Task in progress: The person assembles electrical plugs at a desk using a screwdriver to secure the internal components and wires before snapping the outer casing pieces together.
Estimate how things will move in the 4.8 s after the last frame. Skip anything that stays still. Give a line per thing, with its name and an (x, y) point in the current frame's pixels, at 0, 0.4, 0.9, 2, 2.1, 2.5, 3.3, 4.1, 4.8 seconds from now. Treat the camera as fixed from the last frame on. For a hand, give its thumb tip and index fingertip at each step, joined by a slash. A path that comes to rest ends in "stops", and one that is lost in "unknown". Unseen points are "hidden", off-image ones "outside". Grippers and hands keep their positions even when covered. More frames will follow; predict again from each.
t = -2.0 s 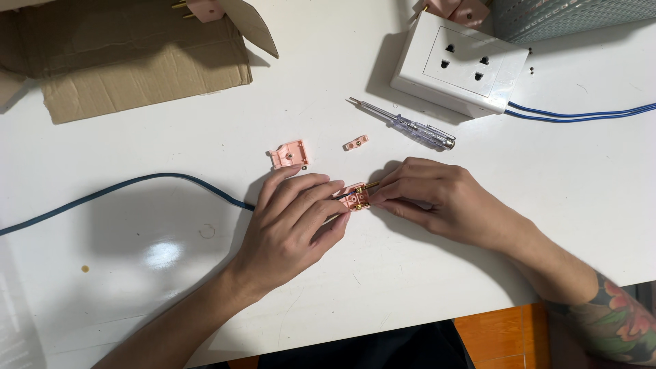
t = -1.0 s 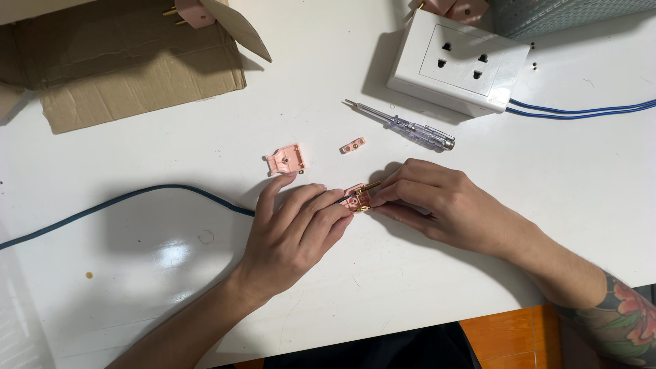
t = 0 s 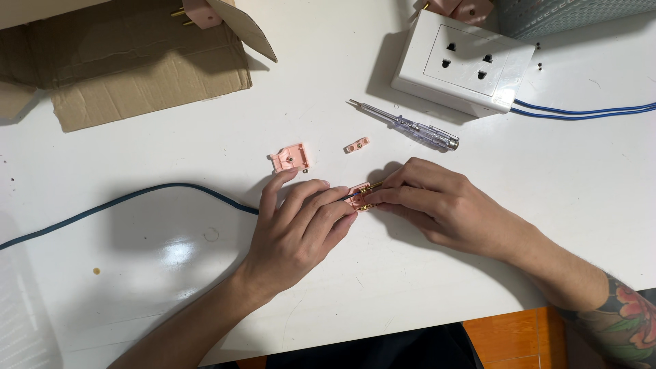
open pink plug body with brass pins: (360, 197) (358, 198) (359, 199) (354, 201) (354, 200) (353, 201) stops
left hand: (354, 204)/(346, 207) (353, 205)/(346, 206) (356, 209)/(344, 209) (354, 206)/(353, 202) (363, 216)/(352, 205) (359, 215)/(350, 206) (354, 219)/(355, 208) (354, 216)/(353, 203) (351, 210)/(344, 209)
right hand: (381, 209)/(362, 199) (386, 205)/(369, 196) (383, 211)/(366, 202) (382, 222)/(365, 213) (381, 222)/(363, 213) (379, 222)/(363, 211) (374, 221)/(367, 211) (366, 229)/(359, 211) (368, 215)/(364, 204)

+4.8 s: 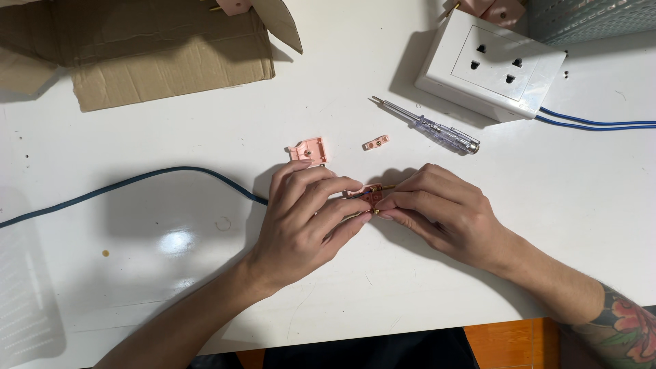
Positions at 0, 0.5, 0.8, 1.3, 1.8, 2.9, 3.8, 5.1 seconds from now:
clear-handled screwdriver: (432, 127) (432, 127) (432, 127) (432, 127) (432, 127) (432, 127) (432, 127) (465, 205)
left hand: (370, 208)/(362, 206) (372, 207)/(364, 203) (371, 209)/(364, 205) (363, 199)/(365, 183) (356, 195)/(376, 197) (361, 196)/(373, 199) (358, 196)/(362, 201) (339, 194)/(357, 199)
right hand: (386, 214)/(383, 203) (383, 221)/(376, 203) (382, 219)/(377, 208) (393, 197)/(388, 190) (395, 197)/(386, 193) (415, 201)/(390, 192) (414, 206)/(395, 192) (502, 219)/(508, 157)

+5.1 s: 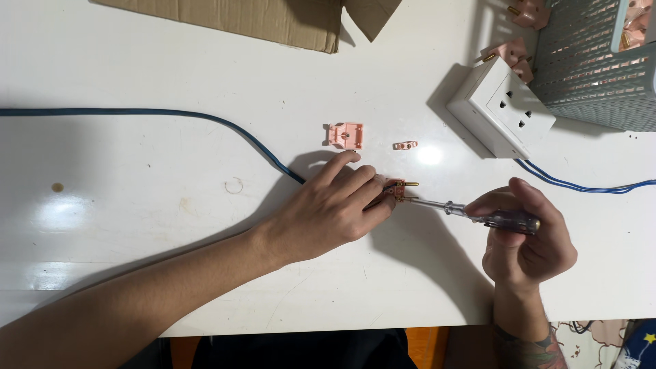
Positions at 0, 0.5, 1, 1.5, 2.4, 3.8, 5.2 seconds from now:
clear-handled screwdriver: (482, 215) (476, 217) (474, 218) (450, 217) (441, 218) (442, 221) (477, 155)
left hand: (372, 184)/(385, 193) (369, 183)/(387, 190) (371, 183)/(385, 191) (370, 190)/(387, 194) (366, 185)/(373, 201) (374, 188)/(381, 195) (382, 197)/(380, 198)
right hand: (511, 231)/(517, 184) (499, 234)/(498, 196) (495, 238)/(497, 200) (487, 232)/(464, 209) (466, 239)/(461, 238) (449, 249)/(474, 228) (415, 199)/(410, 196)

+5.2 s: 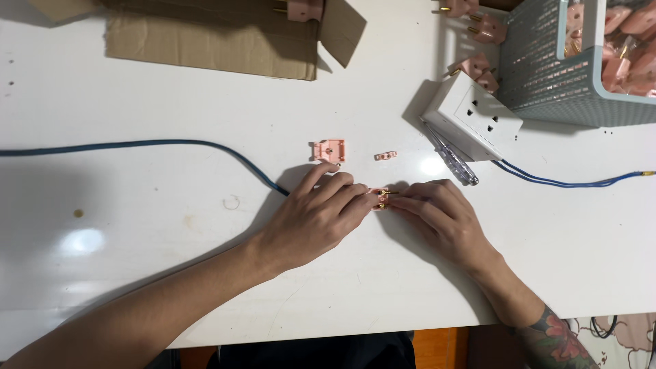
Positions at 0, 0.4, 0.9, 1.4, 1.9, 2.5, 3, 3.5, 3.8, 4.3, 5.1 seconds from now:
small pink clamp bar: (385, 156) (385, 156) (385, 156) (385, 156) (385, 156) (385, 156) (388, 157) (394, 162) (397, 164) (395, 170) (386, 200)
left hand: (367, 204)/(364, 204) (363, 202)/(372, 204) (372, 210)/(376, 204) (362, 206)/(361, 204) (357, 199)/(355, 198) (355, 198)/(351, 199) (353, 197)/(349, 202) (353, 197)/(350, 202) (352, 196)/(346, 204) (356, 196)/(354, 202) (358, 192)/(352, 199)
right hand: (398, 204)/(394, 202) (403, 211)/(398, 210) (404, 210)/(400, 212) (403, 208)/(399, 211) (404, 208)/(398, 211) (411, 164)/(405, 162) (390, 159)/(390, 147) (390, 157)/(405, 160) (410, 164)/(415, 152) (404, 170)/(409, 148) (389, 211)/(395, 193)

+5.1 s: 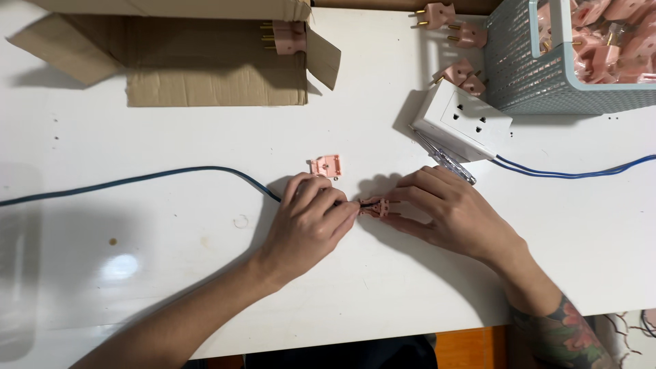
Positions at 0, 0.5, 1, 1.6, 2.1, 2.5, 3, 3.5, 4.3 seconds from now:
clear-handled screwdriver: (449, 162) (449, 162) (449, 162) (449, 162) (449, 162) (446, 160) (443, 166) (476, 193) (429, 207)
left hand: (354, 202)/(350, 209) (352, 207)/(351, 208) (381, 221)/(382, 198) (378, 219)/(378, 198) (381, 220)/(382, 202) (380, 217)/(382, 200) (380, 211)/(386, 200) (382, 214)/(378, 209) (381, 212)/(377, 204)
right hand: (387, 217)/(390, 200) (382, 214)/(386, 207) (381, 216)/(386, 204) (383, 220)/(384, 200) (386, 216)/(387, 208) (448, 176)/(453, 167) (445, 169)/(458, 165) (467, 211)/(457, 184) (430, 214)/(430, 198)

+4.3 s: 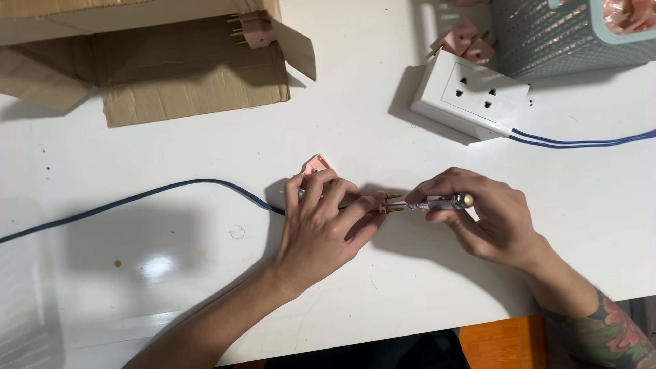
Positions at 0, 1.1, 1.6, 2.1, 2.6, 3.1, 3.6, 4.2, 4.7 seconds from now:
clear-handled screwdriver: (430, 204) (421, 208) (427, 224) (413, 226) (416, 222) (416, 214) (417, 214) (419, 209) (420, 206)
left hand: (381, 211)/(375, 202) (361, 202)/(356, 210) (367, 211)/(365, 217) (355, 202)/(358, 211) (356, 203)/(362, 204) (353, 209)/(368, 197) (358, 210)/(359, 221) (375, 205)/(361, 204) (374, 207)/(363, 198)
right hand: (433, 212)/(432, 193) (456, 221)/(458, 216) (481, 245)/(458, 220) (453, 250)/(458, 235) (438, 247)/(447, 231) (454, 241)/(434, 217) (461, 227)/(433, 211) (423, 225)/(419, 226) (440, 223)/(439, 211)

